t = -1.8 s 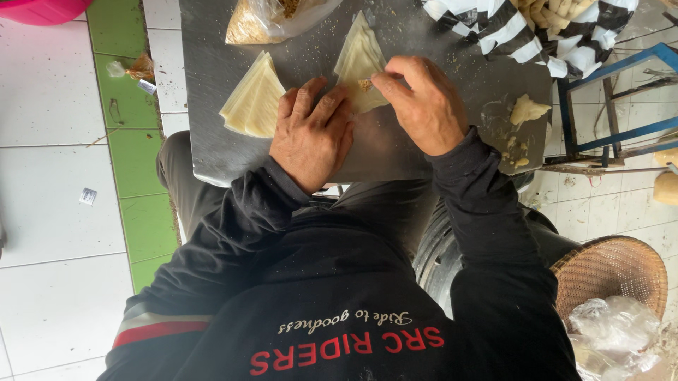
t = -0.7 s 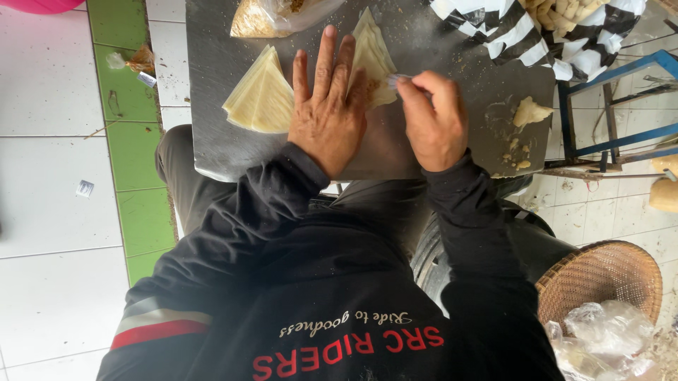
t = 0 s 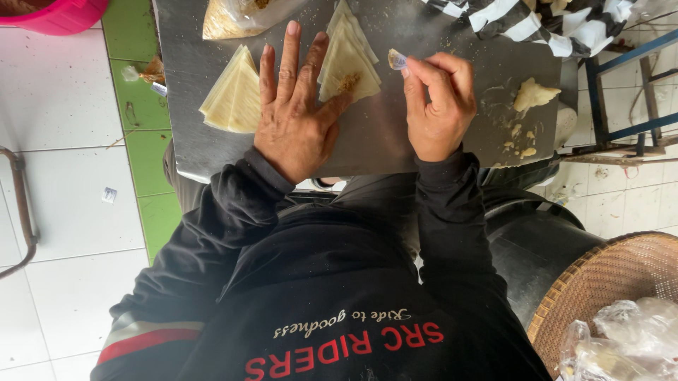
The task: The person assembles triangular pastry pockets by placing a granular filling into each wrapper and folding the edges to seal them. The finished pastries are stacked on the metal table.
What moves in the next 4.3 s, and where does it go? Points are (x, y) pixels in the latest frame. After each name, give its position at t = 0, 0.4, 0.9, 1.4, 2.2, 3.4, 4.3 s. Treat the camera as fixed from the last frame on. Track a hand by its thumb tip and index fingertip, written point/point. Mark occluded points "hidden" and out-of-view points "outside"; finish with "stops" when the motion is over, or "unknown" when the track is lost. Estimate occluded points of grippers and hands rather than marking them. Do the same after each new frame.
small clear plastic scoop: (396, 60) (399, 60) (402, 58) (405, 56) (408, 57) (367, 56) outside
left hand: (340, 110)/(347, 99) (332, 105)/(348, 91) (341, 96)/(353, 74) (340, 104)/(351, 96) (326, 85)/(336, 80) (333, 103)/(339, 60) (322, 118)/(317, 88)
right hand: (405, 70)/(411, 62) (407, 70)/(414, 63) (409, 69)/(419, 61) (411, 68)/(420, 60) (415, 67)/(425, 60) (385, 57)/(376, 48) outside

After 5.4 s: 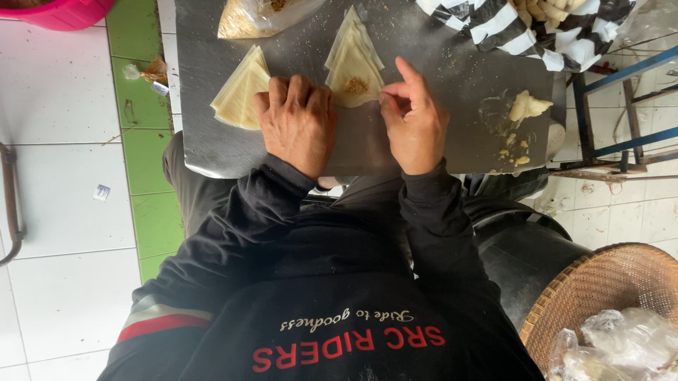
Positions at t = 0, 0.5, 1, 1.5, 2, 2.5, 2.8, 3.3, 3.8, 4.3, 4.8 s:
triangular pastry wrapper: (354, 70) (354, 70) (352, 73) (355, 72) (357, 70) (360, 67) (355, 64) (357, 56) (358, 52) stops
left hand: (331, 95)/(326, 92) (333, 98)/(329, 80) (370, 131)/(369, 106) (341, 109)/(333, 107) (348, 102)/(344, 102) (346, 110)/(351, 94) (339, 107)/(346, 94) (342, 95)/(348, 78) (349, 101)/(350, 82) (347, 77)/(353, 70) (343, 68)/(346, 53)
right hand: (385, 95)/(399, 59) (376, 97)/(406, 57) (383, 87)/(397, 61) (382, 88)/(396, 63) (371, 95)/(384, 68) (366, 94)/(373, 71) (372, 101)/(368, 65) (368, 108)/(360, 58) (368, 85)/(354, 45) (373, 73)/(358, 32) (372, 64)/(366, 17)

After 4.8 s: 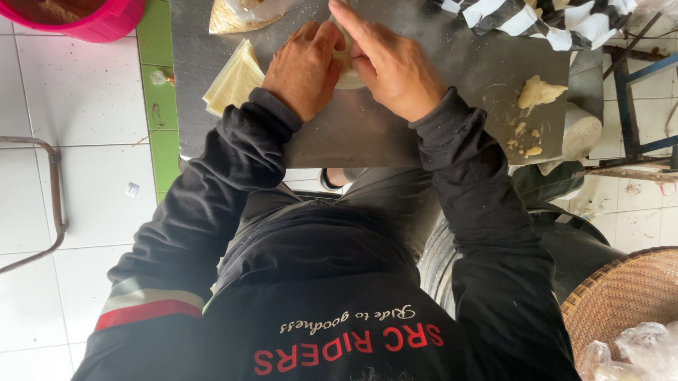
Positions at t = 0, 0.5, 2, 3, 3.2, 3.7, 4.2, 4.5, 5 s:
triangular pastry wrapper: (343, 42) (345, 39) (344, 47) (341, 40) (339, 35) (337, 27) (330, 17) outside hidden
left hand: (332, 63)/(334, 48) (337, 75)/(340, 66) (337, 62)/(334, 56) (335, 56)/(333, 50) (312, 67)/(320, 45) (328, 106)/(328, 79) (329, 106)/(323, 87) (324, 109)/(322, 88) (323, 113)/(322, 91)
right hand: (360, 57)/(342, 8) (354, 73)/(334, 29) (355, 72)/(351, 65) (360, 69)/(344, 53) (358, 67)/(347, 40) (357, 29)/outside (350, 24)/outside outside outside

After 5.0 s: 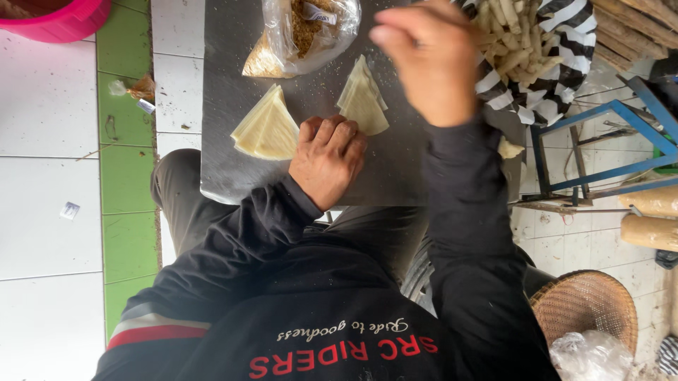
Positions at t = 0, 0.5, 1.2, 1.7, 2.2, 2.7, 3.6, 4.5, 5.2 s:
small clear plastic scoop: (320, 15) (320, 18) (321, 34) (333, 24) (381, 107) (371, 114) (389, 114) hidden hidden
left hand: (361, 152)/(365, 133) (304, 47)/(306, 11) (297, 50)/(311, 14) (307, 65)/(302, 22) (346, 147)/(354, 123) (353, 146)/(358, 120) (354, 141)/(352, 116) (341, 135)/(338, 128) (354, 127)/(351, 123)
right hand: (390, 34)/(396, 23) (332, 17)/(335, 16) (329, 28)/(333, 24) (344, 29)/(349, 22) (392, 107)/(392, 100) (388, 117)/(381, 106) (400, 125)/(392, 113) (401, 106)/(409, 85) (389, 126)/(416, 93)

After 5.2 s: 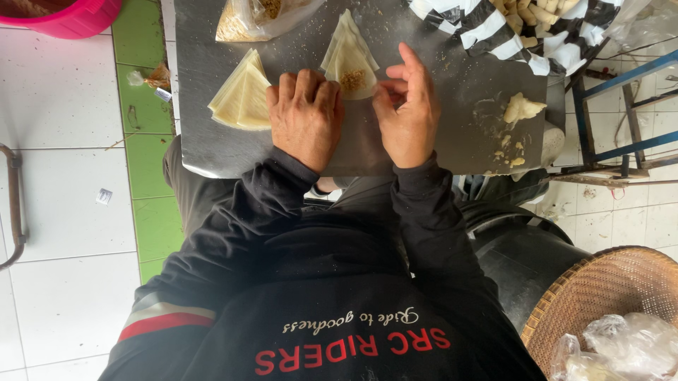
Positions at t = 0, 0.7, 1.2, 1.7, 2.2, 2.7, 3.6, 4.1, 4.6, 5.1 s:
triangular pastry wrapper: (349, 64) (346, 56) (352, 57) (359, 62) (356, 64) (355, 62) (366, 52) (364, 46) (369, 48) (369, 45)
left hand: (338, 91)/(334, 87) (331, 98)/(337, 91) (332, 96)/(340, 83) (333, 97)/(341, 87) (337, 97)/(337, 93) (330, 96)/(348, 76) (337, 85)/(347, 55) (342, 66)/(351, 50) (337, 67)/(351, 45) (342, 63)/(352, 35)
right hand: (379, 89)/(403, 47) (357, 89)/(373, 54) (360, 91)/(364, 69) (375, 87)/(389, 66) (372, 93)/(382, 86) (363, 100)/(360, 90) (364, 84)/(364, 80) (368, 71)/(362, 66) (364, 64)/(367, 62) (363, 71)/(364, 62)

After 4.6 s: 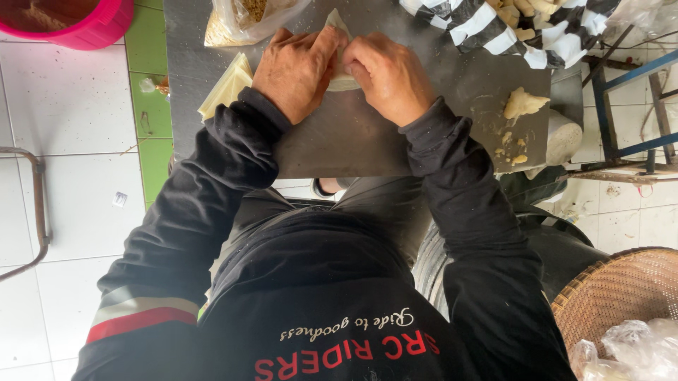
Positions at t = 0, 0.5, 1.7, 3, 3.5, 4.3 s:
triangular pastry wrapper: (340, 47) (340, 43) (338, 42) (336, 35) (327, 36) (332, 19)
left hand: (325, 67)/(336, 44) (330, 62)/(336, 33) (331, 62)/(333, 36) (332, 51)/(326, 46) (319, 97)/(323, 70) (327, 110)/(316, 83)
right hand: (351, 62)/(353, 60) (349, 69)/(349, 60) (342, 70)/(341, 63) (352, 56)/(340, 46) (343, 68)/(335, 34) (365, 42)/(340, 4)

